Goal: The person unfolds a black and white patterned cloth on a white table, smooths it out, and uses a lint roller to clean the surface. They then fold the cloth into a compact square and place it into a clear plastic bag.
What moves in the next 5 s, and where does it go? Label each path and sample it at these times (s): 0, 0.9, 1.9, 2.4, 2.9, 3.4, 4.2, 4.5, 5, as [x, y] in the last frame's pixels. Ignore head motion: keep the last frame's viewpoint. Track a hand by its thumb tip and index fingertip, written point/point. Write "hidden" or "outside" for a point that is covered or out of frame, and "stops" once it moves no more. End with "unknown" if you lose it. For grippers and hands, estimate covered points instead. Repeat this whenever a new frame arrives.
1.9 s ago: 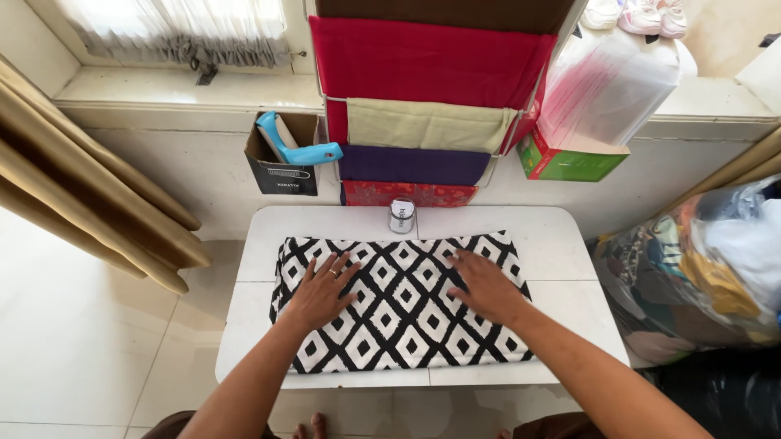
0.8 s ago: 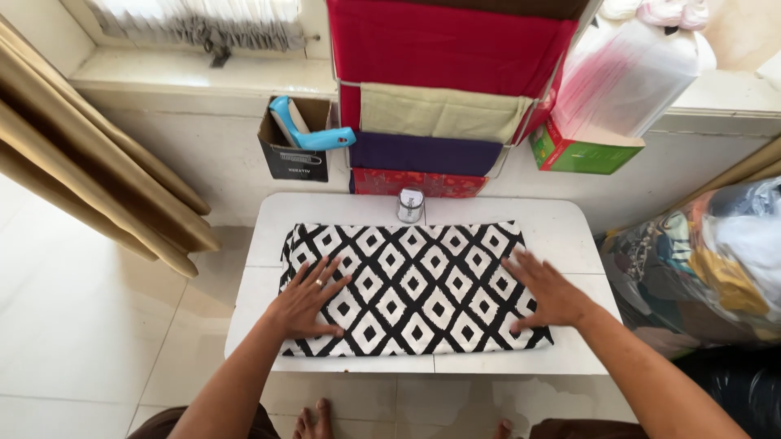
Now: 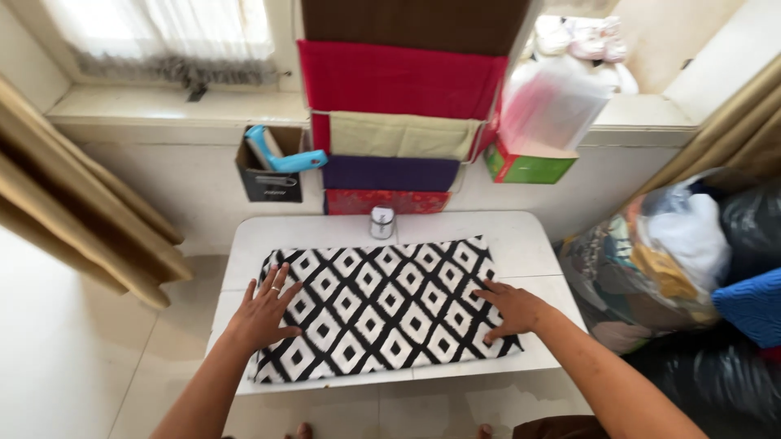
blue lint roller: [279, 155] [241, 156] [383, 207] [483, 317] [463, 244] [513, 334] [368, 345] [280, 362] [325, 338]
left hand: [301, 330]/[298, 286] [262, 364]/[275, 300] [279, 351]/[278, 307] [271, 367]/[283, 312] [268, 371]/[285, 314] [281, 346]/[284, 314] [271, 326]/[277, 312] [265, 321]/[275, 314] [270, 333]/[282, 327]
right hand: [485, 343]/[478, 291] [292, 175]/[268, 158] [422, 227]/[422, 206] [508, 329]/[511, 313] [479, 259]/[485, 243] [540, 346]/[537, 335] [399, 344]/[391, 332] [308, 360]/[299, 347] [360, 332]/[350, 321]

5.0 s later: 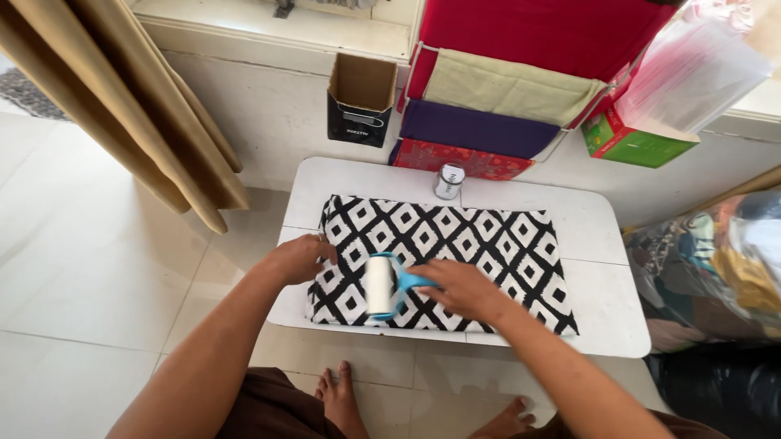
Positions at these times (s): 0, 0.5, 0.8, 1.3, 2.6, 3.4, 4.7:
blue lint roller: [390, 285] [526, 283] [418, 267] [332, 263] [438, 240] [371, 213] [533, 233]
left hand: [320, 269]/[331, 266] [317, 286]/[327, 277] [314, 275]/[320, 274] [300, 252]/[313, 254] [314, 286]/[325, 277] [316, 298]/[326, 263] [315, 277]/[314, 257]
right hand: [420, 285]/[408, 272] [557, 287]/[544, 273] [445, 269]/[433, 255] [360, 265]/[349, 250] [465, 244]/[453, 230] [398, 213]/[386, 199] [545, 251]/[546, 236]

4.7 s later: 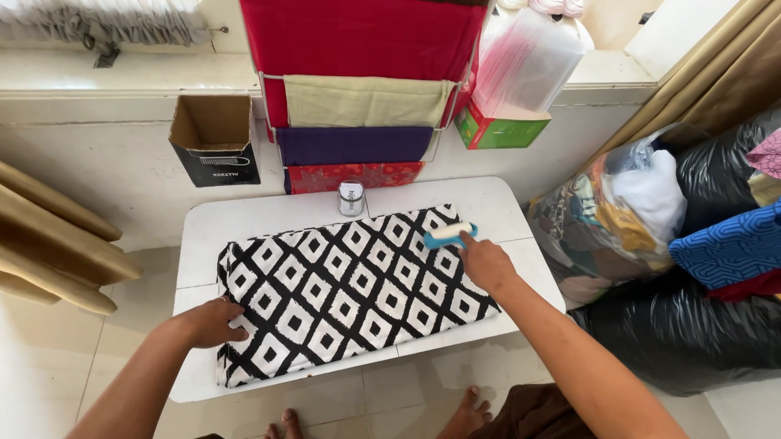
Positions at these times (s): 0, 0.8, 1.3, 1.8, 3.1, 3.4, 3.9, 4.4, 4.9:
blue lint roller: [450, 235] [444, 301] [288, 325] [248, 339] [339, 269] [249, 263] [286, 252] [472, 229] [457, 245]
left hand: [241, 333]/[238, 312] [242, 332]/[247, 309] [216, 325]/[233, 297] [204, 326]/[235, 302] [214, 323]/[230, 308] [234, 338]/[249, 326] stops
right hand: [463, 250]/[463, 236] [473, 296]/[452, 288] [316, 317]/[296, 313] [281, 333]/[260, 328] [365, 269]/[348, 261] [277, 258]/[260, 250] [317, 248]/[297, 239] [498, 227]/[478, 219] [473, 262]/[470, 248]

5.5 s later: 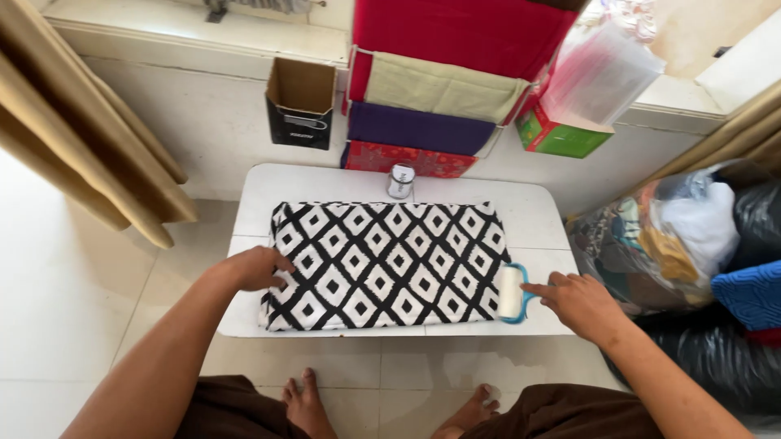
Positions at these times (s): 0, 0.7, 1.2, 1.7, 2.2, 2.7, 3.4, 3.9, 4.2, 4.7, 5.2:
blue lint roller: [515, 293] [303, 286] [353, 234] [511, 246] [415, 233] [286, 215] [435, 218] [509, 212] [498, 234] [532, 316] [397, 298]
left hand: [280, 281]/[290, 272] [261, 262]/[270, 254] [268, 283]/[281, 277] [272, 290]/[283, 282] [275, 292]/[284, 282] [283, 305]/[295, 289] [285, 302]/[294, 286] [285, 299]/[292, 286] [287, 297]/[292, 282] [273, 284]/[287, 270] [264, 269]/[275, 258]
right hand: [544, 301]/[528, 293] [334, 287]/[312, 280] [379, 239]/[360, 227] [539, 246]/[517, 236] [441, 232]/[425, 224] [309, 212]/[292, 207] [463, 219]/[446, 209] [531, 227]/[522, 211] [511, 256]/[509, 241] [557, 313]/[536, 302] [427, 300]/[408, 292]

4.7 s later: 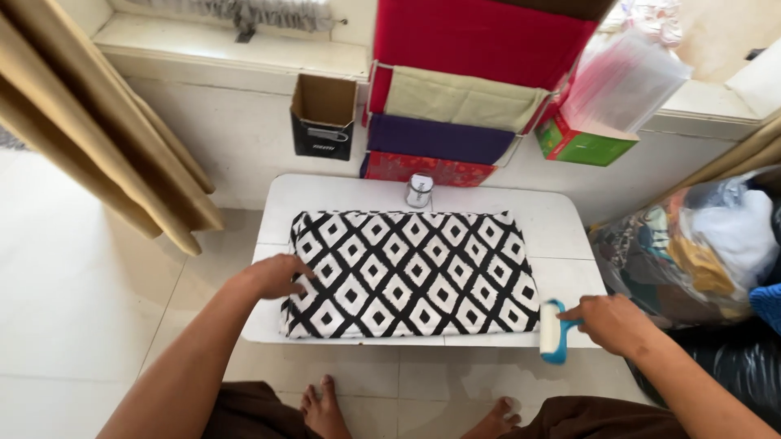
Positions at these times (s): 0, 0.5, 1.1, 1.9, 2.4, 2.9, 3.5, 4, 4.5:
blue lint roller: [555, 330] [420, 308] [327, 272] [316, 228] [500, 239] [508, 228] [543, 332] [435, 311] [287, 305]
left hand: [295, 291]/[309, 278] [287, 277]/[297, 266] [281, 264]/[287, 261] [296, 307]/[305, 294] [294, 309]/[304, 296] [294, 301]/[302, 293] [295, 303]/[302, 290] [280, 278]/[293, 272] [263, 260]/[278, 260]
right hand: [582, 328]/[559, 316] [447, 311]/[427, 302] [349, 271]/[328, 262] [341, 229]/[324, 217] [529, 238]/[510, 228] [531, 247]/[527, 232] [575, 347]/[562, 327] [463, 312]/[444, 304] [318, 305]/[301, 297]

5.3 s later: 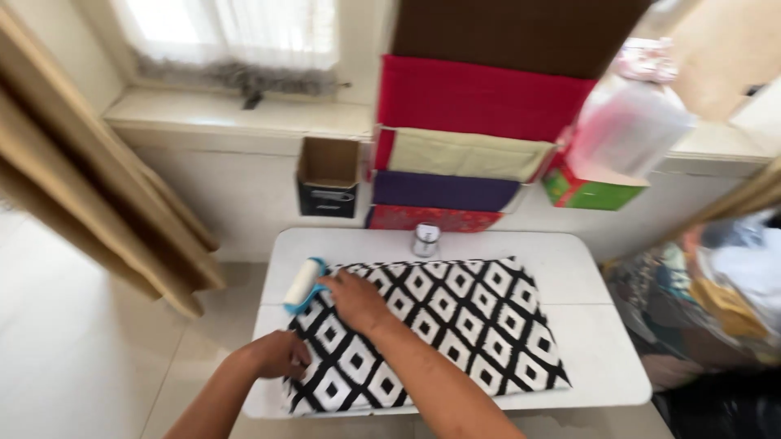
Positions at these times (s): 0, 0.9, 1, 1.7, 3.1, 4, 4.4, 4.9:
blue lint roller: [307, 284] [320, 145] [319, 145] [309, 159] [335, 169] stops
left hand: [297, 376]/[303, 364] [293, 375]/[296, 362] [292, 377]/[296, 363] [293, 376]/[298, 362] [294, 387]/[301, 381] [277, 395]/[283, 383] [280, 323]/[285, 321] [287, 294]/[291, 292]
right hand: [335, 295]/[321, 281] [361, 171]/[346, 145] [356, 163]/[341, 137] [342, 182]/[313, 157] [553, 369]/[542, 370] [557, 393]/[548, 390] [544, 321]/[536, 318] [530, 301]/[522, 297]

